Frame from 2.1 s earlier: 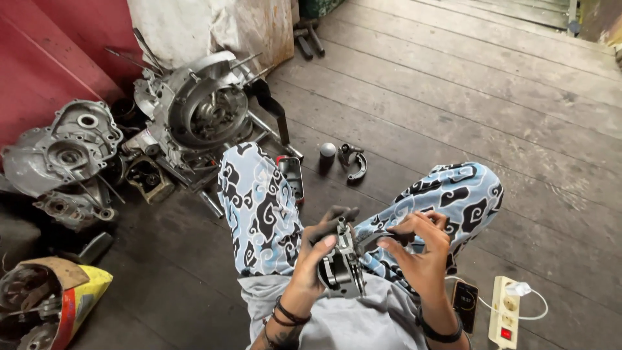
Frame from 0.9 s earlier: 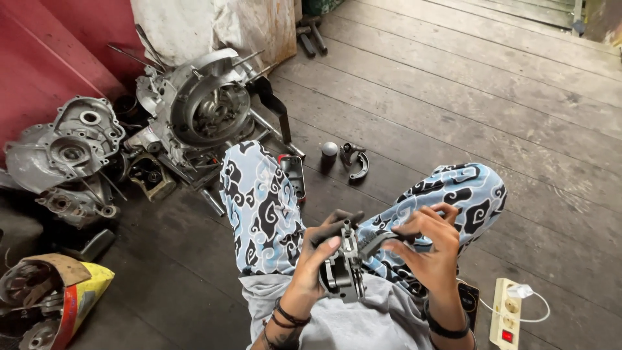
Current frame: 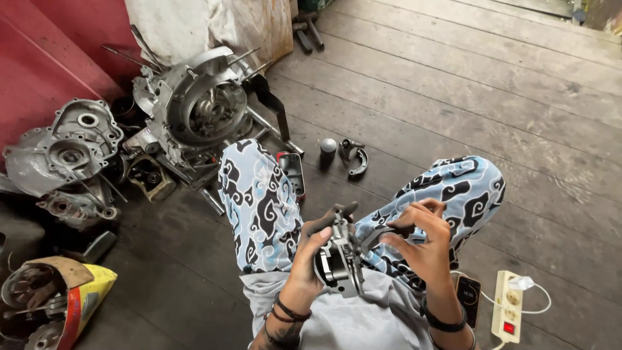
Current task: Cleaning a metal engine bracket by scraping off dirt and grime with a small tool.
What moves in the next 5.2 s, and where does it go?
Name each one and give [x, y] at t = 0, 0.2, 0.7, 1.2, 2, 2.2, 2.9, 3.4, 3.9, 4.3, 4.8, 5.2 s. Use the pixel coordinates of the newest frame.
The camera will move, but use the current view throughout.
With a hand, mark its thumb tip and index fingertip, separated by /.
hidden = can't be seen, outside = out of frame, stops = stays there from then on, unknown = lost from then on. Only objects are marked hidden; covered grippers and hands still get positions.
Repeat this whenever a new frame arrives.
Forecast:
metal engine bracket with round plate: [339, 259] [334, 258] [332, 258] [331, 259] [325, 252] [326, 254] [319, 246] [318, 236] [330, 225] [328, 222] [326, 226] [329, 230]
small black-handled brush: [391, 231] [385, 244] [377, 257] [382, 251] [384, 238] [382, 241] [385, 244] [378, 244] [384, 234] [387, 241] [388, 244] [389, 254]
left hand: [328, 233]/[341, 213] [317, 231]/[329, 215] [316, 231]/[333, 211] [317, 230]/[337, 212] [306, 224]/[330, 209] [308, 226]/[331, 211] [297, 216]/[316, 202] [290, 212]/[315, 201] [313, 212]/[329, 205] [314, 214]/[327, 202] [305, 212]/[325, 199] [314, 215]/[341, 199]
right hand: [376, 245]/[391, 234] [370, 253]/[380, 243] [362, 268]/[371, 258] [364, 266]/[379, 255] [365, 255]/[379, 245] [362, 252]/[379, 243] [366, 256]/[384, 248] [359, 256]/[371, 249] [371, 241]/[379, 237] [375, 246]/[384, 244] [378, 250]/[385, 247] [381, 258]/[376, 246]

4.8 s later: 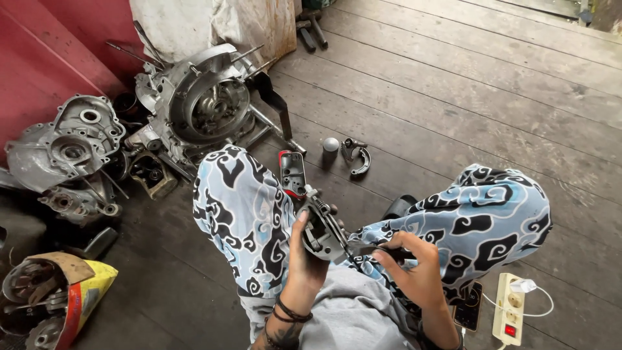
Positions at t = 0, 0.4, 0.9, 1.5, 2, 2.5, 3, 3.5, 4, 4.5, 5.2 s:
metal engine bracket with round plate: [323, 229] [326, 234] [331, 241] [335, 248] [335, 254] [339, 255] [337, 249] [329, 249] [323, 248] [336, 258] [348, 268]
small black-handled brush: [387, 250] [387, 260] [373, 254] [374, 259] [377, 253] [387, 241] [394, 235] [376, 251] [376, 253] [395, 243] [404, 249]
left hand: [302, 214]/[323, 201] [311, 218]/[339, 201] [313, 226]/[334, 213] [318, 222]/[339, 220] [322, 227]/[342, 224] [331, 233]/[339, 216] [331, 233]/[344, 215] [328, 240]/[335, 217] [320, 238]/[330, 216] [355, 267]/[353, 236] [376, 293]/[360, 238]
right hand: [376, 255]/[384, 253] [379, 264]/[374, 252] [368, 259]/[369, 252] [365, 263]/[370, 256] [366, 263]/[370, 256] [372, 255]/[377, 248] [386, 243]/[386, 235] [367, 254]/[370, 256] [370, 254]/[369, 250] [386, 249]/[386, 241] [395, 262]/[417, 245]

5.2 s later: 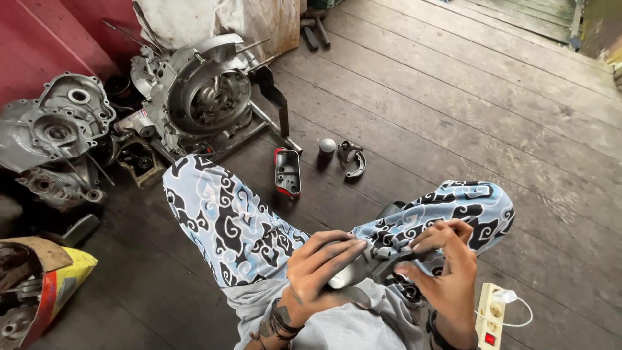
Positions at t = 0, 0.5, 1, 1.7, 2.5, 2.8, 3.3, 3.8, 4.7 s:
metal engine bracket with round plate: [350, 272] [348, 274] [351, 274] [354, 287] [358, 288] [358, 291] [346, 270] [337, 248] [330, 248]
small black-handled brush: [402, 257] [427, 232] [418, 231] [423, 240] [410, 244] [407, 247] [397, 219] [385, 216] [385, 230]
left hand: [376, 299]/[363, 243] [370, 297]/[361, 245] [357, 272]/[352, 238] [363, 286]/[360, 254] [357, 273]/[340, 238] [353, 282]/[339, 245] [329, 228]/[335, 221] [311, 212]/[340, 220] [318, 221]/[333, 223]
right hand: [392, 269]/[415, 253] [417, 239]/[434, 230] [394, 241]/[401, 239] [394, 259]/[388, 247] [391, 251]/[387, 234] [394, 244]/[393, 223] [381, 221]/[379, 202] [369, 217]/[377, 215] [371, 225]/[382, 238]

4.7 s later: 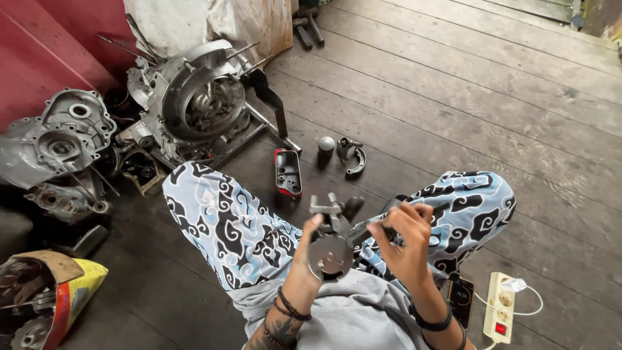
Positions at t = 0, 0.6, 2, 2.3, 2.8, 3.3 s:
metal engine bracket with round plate: [330, 247] [327, 248] [335, 248] [332, 246] [332, 251] [313, 238]
small black-handled brush: [381, 226] [383, 246] [371, 240] [373, 238] [379, 230] [395, 227]
left hand: [317, 220]/[332, 221] [317, 217]/[333, 213] [313, 222]/[331, 209] [316, 235]/[316, 209] [320, 241]/[321, 215] [284, 226]/[304, 207]
right hand: [367, 222]/[379, 233] [362, 240]/[378, 252] [365, 227]/[375, 245] [366, 223]/[378, 241] [369, 218]/[380, 238] [376, 220]/[390, 205]

